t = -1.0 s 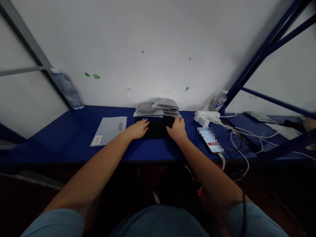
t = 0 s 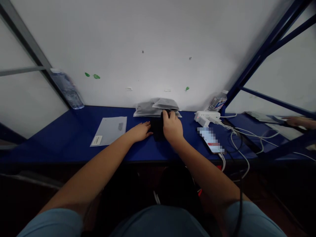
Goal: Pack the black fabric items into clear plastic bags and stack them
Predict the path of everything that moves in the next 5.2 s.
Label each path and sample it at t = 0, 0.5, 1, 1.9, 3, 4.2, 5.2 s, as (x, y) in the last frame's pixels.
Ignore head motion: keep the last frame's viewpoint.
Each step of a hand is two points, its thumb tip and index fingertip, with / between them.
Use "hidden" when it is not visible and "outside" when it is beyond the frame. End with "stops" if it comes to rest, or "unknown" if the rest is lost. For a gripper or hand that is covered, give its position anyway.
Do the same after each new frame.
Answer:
black fabric item: (157, 127) (156, 126) (158, 129) (169, 126) (165, 124) (164, 127) (160, 135)
clear plastic bag with white label: (110, 131) (110, 131) (108, 131) (145, 129) (143, 129) (141, 127) (144, 132)
left hand: (152, 133)/(152, 126) (149, 131)/(154, 125) (135, 123)/(134, 119) (155, 134)/(155, 128) (153, 131)/(154, 127) (151, 126)/(155, 126) (153, 126)/(153, 128)
right hand: (167, 121)/(164, 111) (157, 125)/(155, 119) (154, 140)/(157, 122) (166, 134)/(171, 121) (167, 128)/(169, 117) (153, 136)/(154, 133) (163, 126)/(164, 122)

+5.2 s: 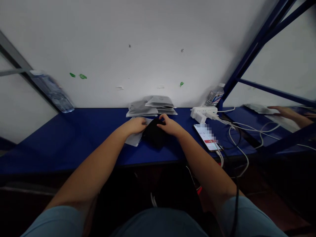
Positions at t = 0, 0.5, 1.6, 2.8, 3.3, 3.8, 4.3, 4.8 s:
black fabric item: (155, 134) (157, 135) (161, 131) (162, 129) (158, 138) (158, 139) (160, 134) (157, 133)
right hand: (158, 126)/(159, 121) (158, 128)/(162, 129) (163, 125)/(160, 118) (165, 120)/(165, 113) (156, 128)/(154, 124) (155, 129)/(152, 124) (158, 123)/(157, 122) (155, 147)/(153, 131)

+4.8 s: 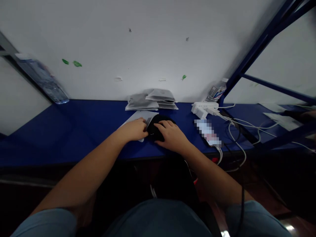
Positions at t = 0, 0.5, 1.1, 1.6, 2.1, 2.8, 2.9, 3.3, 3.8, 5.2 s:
black fabric item: (158, 128) (157, 124) (161, 122) (161, 121) (158, 126) (157, 129) (157, 129) (156, 130) (159, 128) (156, 121)
clear plastic bag with white label: (139, 123) (141, 121) (144, 120) (144, 119) (142, 122) (135, 123) (135, 123) (134, 121) (139, 122) (136, 122)
right hand: (156, 141)/(154, 126) (158, 126)/(159, 120) (154, 130)/(153, 130) (152, 130)/(152, 130) (161, 117)/(162, 113) (161, 120)/(157, 117) (160, 119)/(157, 117) (160, 121)/(151, 118) (162, 117)/(164, 113) (152, 120)/(157, 114)

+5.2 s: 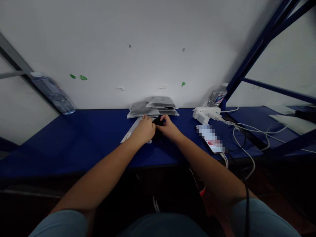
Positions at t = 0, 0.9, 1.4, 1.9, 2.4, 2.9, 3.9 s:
black fabric item: (157, 128) (155, 128) (155, 128) hidden hidden hidden (150, 133)
left hand: (152, 124)/(151, 118) (152, 124)/(153, 120) (153, 128)/(153, 124) (156, 125)/(157, 127) (154, 143)/(156, 126) (144, 143)/(153, 134) (142, 140)/(152, 130)
right hand: (153, 127)/(158, 121) (151, 135)/(149, 131) (154, 131)/(152, 127) (156, 131)/(152, 127) (157, 129)/(152, 126) (153, 127)/(149, 121) (149, 138)/(150, 133)

